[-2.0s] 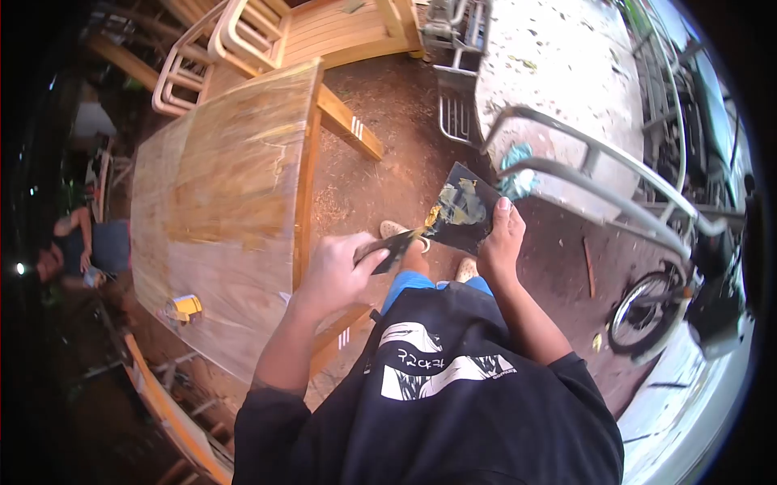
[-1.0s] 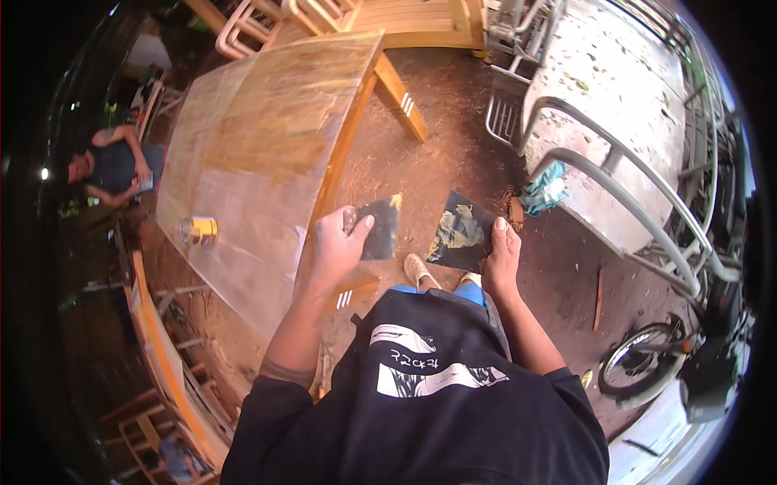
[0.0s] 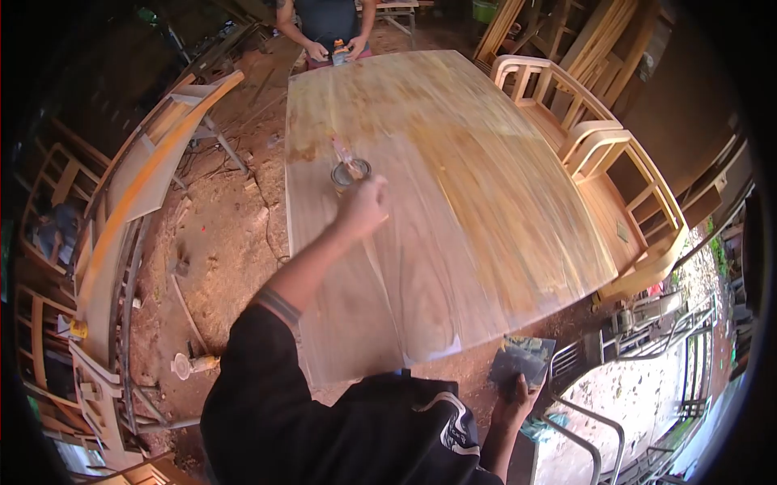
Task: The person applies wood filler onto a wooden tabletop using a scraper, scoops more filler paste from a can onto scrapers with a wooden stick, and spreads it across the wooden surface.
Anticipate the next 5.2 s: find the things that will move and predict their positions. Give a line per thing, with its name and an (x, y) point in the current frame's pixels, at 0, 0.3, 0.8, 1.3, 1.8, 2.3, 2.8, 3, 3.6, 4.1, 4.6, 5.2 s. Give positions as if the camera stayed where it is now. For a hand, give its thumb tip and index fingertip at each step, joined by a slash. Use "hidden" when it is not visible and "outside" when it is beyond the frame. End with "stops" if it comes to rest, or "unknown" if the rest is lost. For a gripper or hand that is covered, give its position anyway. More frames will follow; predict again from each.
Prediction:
dark metal scraper smeared with filler: (521, 363) (492, 335) (495, 318) (502, 323) (494, 316) (443, 321) (468, 328) (476, 331) (486, 329) (471, 310) (433, 295) (422, 296)
metal scraper with yellow-tipped corner: hidden hidden hidden hidden hidden hidden hidden hidden hidden (457, 332) (427, 321) (422, 325)
yellow can of wood filler: (352, 178) (356, 184) (358, 193) (362, 218) (366, 295) (364, 291) (368, 293) (368, 292) (359, 286) stops
round metal can lid: (351, 172) (352, 171) (353, 179) (353, 212) (354, 248) (355, 286) (356, 289) (353, 287) (340, 245) (337, 251) stops
long flat wooden stick: (353, 170) (357, 179) (353, 146) (372, 180) (380, 259) (366, 266) (372, 265) (370, 268) (349, 228) (437, 296) (394, 296) (263, 262)
left hand: (388, 197)/(383, 189) (368, 174)/(341, 151) (360, 163)/(339, 154) (371, 201)/(358, 190) (371, 268)/(353, 259) (365, 296)/(351, 264) (368, 296)/(354, 264) (371, 298)/(355, 269) (377, 253)/(359, 245) (451, 328)/(433, 315) (393, 309)/(378, 298) (280, 265)/(288, 250)
right hand: (521, 378)/(540, 363) (495, 344)/(515, 330) (497, 328)/(515, 312) (508, 335)/(523, 315) (501, 329)/(509, 311) (451, 328)/(454, 313) (474, 336)/(481, 320) (480, 341)/(489, 325) (496, 340)/(502, 324) (482, 327)/(481, 307) (437, 307)/(438, 294) (428, 315)/(431, 297)

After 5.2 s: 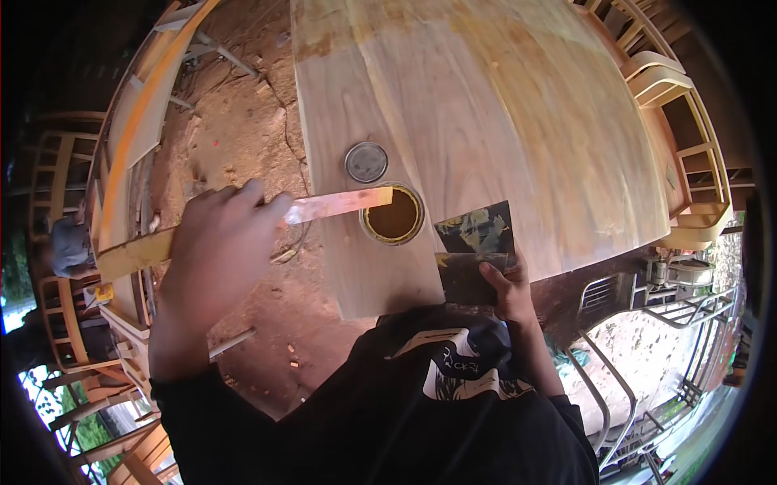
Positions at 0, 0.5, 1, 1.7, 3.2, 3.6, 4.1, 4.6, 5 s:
dark metal scraper smeared with filler: (476, 240) (423, 275) (424, 268) (415, 265) (488, 239) (488, 240) (492, 236) (466, 212) (423, 217)
metal scraper with yellow-tipped corner: (474, 279) (420, 280) hidden hidden (489, 288) (491, 288) (494, 285) (480, 263) (457, 271)
long flat wooden stick: (255, 221) (341, 220) (323, 216) (326, 190) (351, 260) (363, 256) (347, 251) (326, 248) (315, 256)
left hand: (276, 230)/(286, 206) (370, 231)/(368, 234) (364, 227)/(362, 225) (367, 201)/(365, 203) (345, 287)/(337, 272) (359, 283)/(349, 270) (343, 277)/(337, 265) (320, 277)/(316, 263) (310, 278)/(308, 260)
right hand: (482, 267)/(487, 241) (438, 296)/(411, 265) (419, 283)/(394, 263) (419, 278)/(392, 259) (502, 268)/(501, 243) (504, 270)/(502, 246) (507, 266)/(502, 239) (481, 243)/(469, 208) (458, 248)/(431, 200)

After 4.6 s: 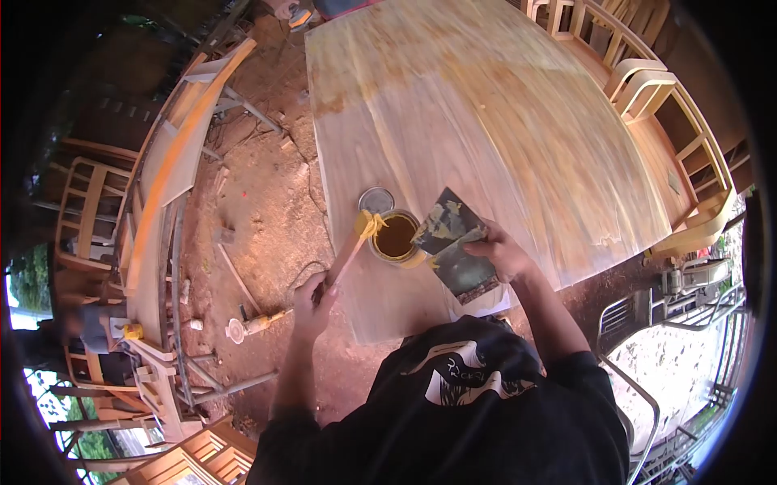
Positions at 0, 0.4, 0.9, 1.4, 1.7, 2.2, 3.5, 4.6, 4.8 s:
dark metal scraper smeared with filler: (450, 227) (410, 226) (444, 241) (479, 270) (495, 275) (490, 282) (492, 295) (532, 296) (541, 289)
metal scraper with yellow-tipped corner: (467, 268) (441, 268) (478, 294) (512, 320) (524, 328) (519, 336) (519, 341) (525, 341) (533, 333)
long flat wooden stick: (340, 263) (330, 261) (365, 260) (365, 271) (349, 271) (372, 275) (380, 293) (373, 188) (366, 194)
left hand: (334, 287)/(331, 276) (324, 278)/(323, 265) (356, 276)/(363, 257) (358, 289)/(361, 258) (332, 295)/(332, 259) (361, 291)/(359, 264) (360, 299)/(362, 301) (388, 206)/(374, 195) (383, 224)/(367, 210)
right hand: (465, 251)/(454, 223) (438, 246)/(417, 214) (487, 273)/(457, 224) (523, 297)/(484, 239) (537, 305)/(496, 238) (533, 313)/(489, 246) (531, 321)/(492, 257) (541, 324)/(554, 285) (550, 317)/(562, 280)

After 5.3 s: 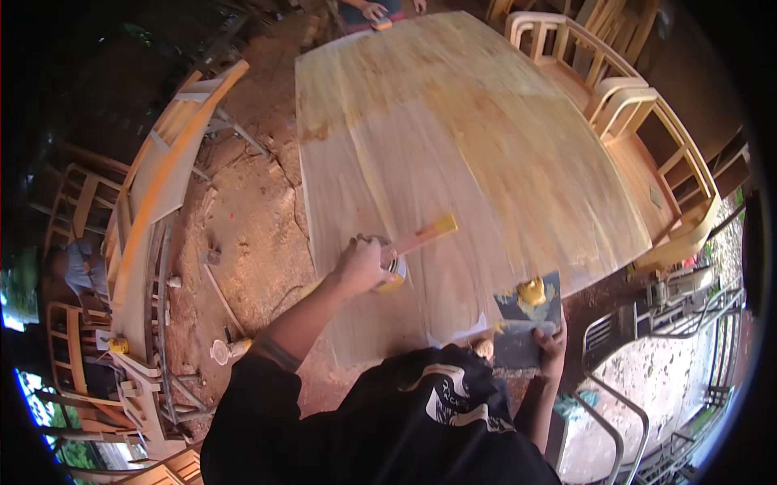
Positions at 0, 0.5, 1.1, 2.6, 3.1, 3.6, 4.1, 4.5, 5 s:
dark metal scraper smeared with filler: (529, 306) (528, 290) (552, 293) (614, 233) (483, 134) (403, 158) (399, 176) (405, 178) (436, 142)
metal scraper with yellow-tipped corner: (523, 346) (523, 335) (540, 335) (595, 250) (411, 152) (333, 166) (330, 155) (354, 156) (373, 113)
yellow can of wood filler: (387, 269) (387, 269) (380, 260) (548, 142) stops
round metal can lid: (382, 257) (383, 262) (376, 258) (552, 130) stops
long flat wooden stick: (379, 256) (373, 264) (384, 255) (556, 129) stops
left hand: (392, 277)/(377, 247) (392, 280)/(376, 236) (364, 276)/(362, 258) (571, 208)/(568, 190) (391, 162)/(403, 147) (335, 169)/(344, 153) (313, 172)/(332, 155) (336, 166)/(360, 166) (365, 157)/(384, 162)
right hand: (539, 333)/(548, 298) (539, 318)/(548, 287) (558, 317)/(568, 292) (614, 246)/(617, 245) (496, 143)/(494, 134) (424, 161)/(414, 153) (415, 169)/(409, 174) (416, 173)/(406, 181) (447, 139)/(446, 151)

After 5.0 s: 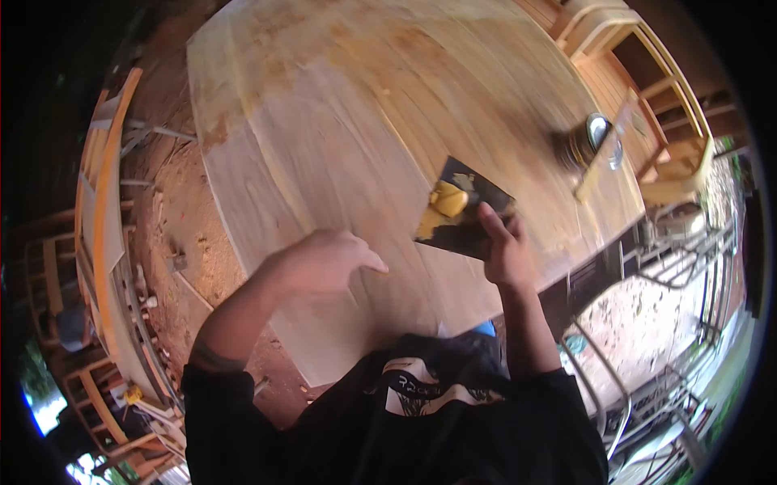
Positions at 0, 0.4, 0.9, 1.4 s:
dark metal scraper smeared with filler: (463, 209) (481, 200) stops
metal scraper with yellow-tipped corner: (328, 133) (321, 66) (309, 56) (319, 65)
left hand: (349, 258)/(381, 258) (312, 74)/(319, 65) (303, 65)/(312, 57) (312, 76)/(321, 64)
right hand: (481, 206)/(481, 229) (497, 199)/(492, 197) (499, 186)/(496, 190) (504, 192)/(496, 191)

